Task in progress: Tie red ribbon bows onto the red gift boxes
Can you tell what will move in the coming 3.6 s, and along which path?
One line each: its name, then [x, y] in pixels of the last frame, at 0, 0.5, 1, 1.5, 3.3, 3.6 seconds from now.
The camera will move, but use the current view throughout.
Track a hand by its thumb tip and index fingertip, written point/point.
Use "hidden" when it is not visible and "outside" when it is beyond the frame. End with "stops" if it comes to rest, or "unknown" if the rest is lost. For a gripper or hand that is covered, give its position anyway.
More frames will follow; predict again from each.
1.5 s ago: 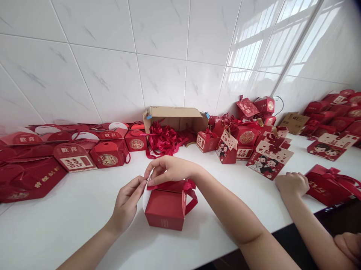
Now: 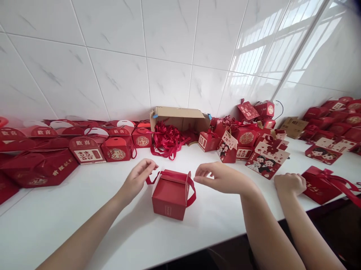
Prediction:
red satin ribbon: [172, 178] [172, 179] [179, 179] [182, 179] stops
left hand: [154, 163]/[154, 168] [159, 172]/[153, 183] [159, 175]/[148, 184] [162, 177]/[149, 184] stops
right hand: [194, 177]/[197, 182] [190, 182]/[196, 187] [198, 178]/[199, 182] [194, 183]/[203, 186] [301, 187]/[299, 200] [306, 190]/[292, 200]

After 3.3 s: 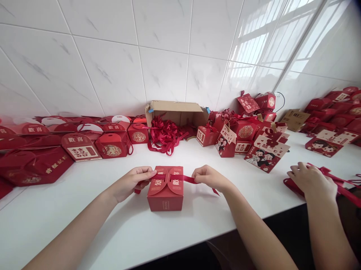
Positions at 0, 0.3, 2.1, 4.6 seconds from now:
red satin ribbon: [176, 178] [177, 178] [177, 179] [167, 179]
left hand: [157, 171]/[146, 180] [157, 172]/[145, 180] [155, 182]/[136, 182] [118, 195]/[110, 203]
right hand: [300, 181]/[297, 194] [305, 184]/[289, 194] unknown

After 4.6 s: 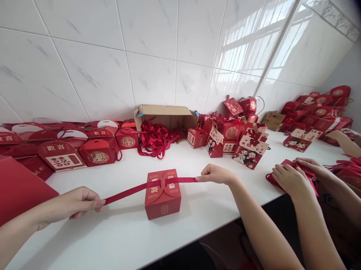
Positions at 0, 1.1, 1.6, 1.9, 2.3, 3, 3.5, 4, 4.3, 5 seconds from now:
red satin ribbon: [158, 183] [159, 184] [158, 185] [159, 187] [160, 186] [164, 185] [159, 184] [159, 183] [158, 181] [148, 177]
left hand: [106, 205]/[97, 215] [103, 208]/[95, 217] [98, 193]/[89, 201] [101, 197]/[85, 209] [107, 199]/[100, 213] [132, 199]/[117, 208] [122, 196]/[112, 196] [139, 212]/[147, 194] [127, 188]/[129, 183] [116, 149]/[117, 144]
right hand: [197, 182]/[213, 176] [198, 183]/[210, 185] [201, 180]/[214, 184] [202, 181]/[214, 185] [199, 186]/[201, 191] [186, 194]/[201, 194] [195, 186]/[201, 189] [194, 198]/[190, 196] [192, 185]/[187, 179] [198, 148]/[198, 147]

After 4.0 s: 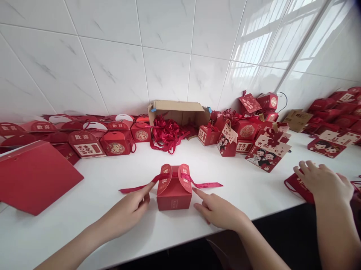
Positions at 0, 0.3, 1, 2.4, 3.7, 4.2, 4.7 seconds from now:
red satin ribbon: [170, 175] [170, 173] [161, 168] [167, 150] [171, 176] stops
left hand: [151, 200]/[158, 184] [141, 177]/[143, 173] [133, 138]/[134, 134] [169, 140]/[172, 149] [125, 190]/[118, 194] [166, 179]/[167, 172] [168, 180]/[160, 170]
right hand: [204, 194]/[200, 191] [203, 180]/[197, 174] [212, 143]/[212, 143] [185, 142]/[170, 148] [219, 169]/[225, 155] [179, 188]/[174, 166] [185, 178]/[190, 160]

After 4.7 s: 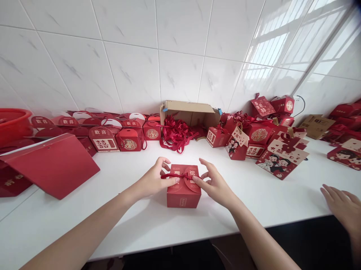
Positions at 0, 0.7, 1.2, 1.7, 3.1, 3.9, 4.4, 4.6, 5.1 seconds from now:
red satin ribbon: [182, 176] [182, 177] [193, 173] [193, 172] [184, 169] [189, 167] [189, 168] [189, 167] [186, 170]
left hand: [178, 178]/[170, 167] [177, 180]/[158, 181] [192, 178]/[193, 174] [182, 171]/[181, 174] [174, 168]/[166, 175] [198, 148]/[197, 146] [183, 171]/[180, 173] [183, 171]/[178, 175] [181, 172]/[174, 176]
right hand: [195, 176]/[199, 160] [199, 174]/[209, 184] [202, 167]/[203, 178] [200, 172]/[204, 185] [187, 170]/[184, 172] [184, 172]/[189, 182] [185, 171]/[187, 177] [187, 169]/[195, 170] [187, 173]/[182, 172]

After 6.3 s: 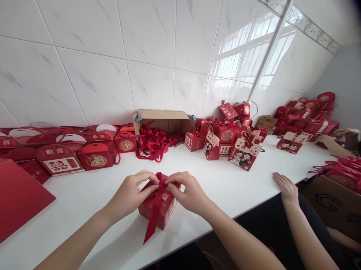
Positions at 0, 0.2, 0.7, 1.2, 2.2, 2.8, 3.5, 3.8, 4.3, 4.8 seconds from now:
red satin ribbon: [160, 184] [162, 184] [161, 187] [162, 187] [160, 196] [160, 192] [160, 194] [161, 192] [165, 189] [164, 187]
left hand: [159, 183]/[158, 187] [159, 184]/[159, 188] [157, 184]/[157, 188] [155, 186]/[160, 189] [150, 179]/[156, 185] [160, 182]/[158, 185] [161, 180]/[156, 187] [165, 182]/[155, 190] [166, 185]/[159, 193] [166, 191]/[161, 191]
right hand: [170, 185]/[162, 186] [174, 185]/[168, 186] [187, 207]/[185, 209] [166, 183]/[160, 180] [169, 194]/[154, 193] [170, 190]/[156, 195] [172, 192]/[159, 202] [172, 192]/[159, 201] [172, 183]/[172, 184] [172, 184]/[166, 178]

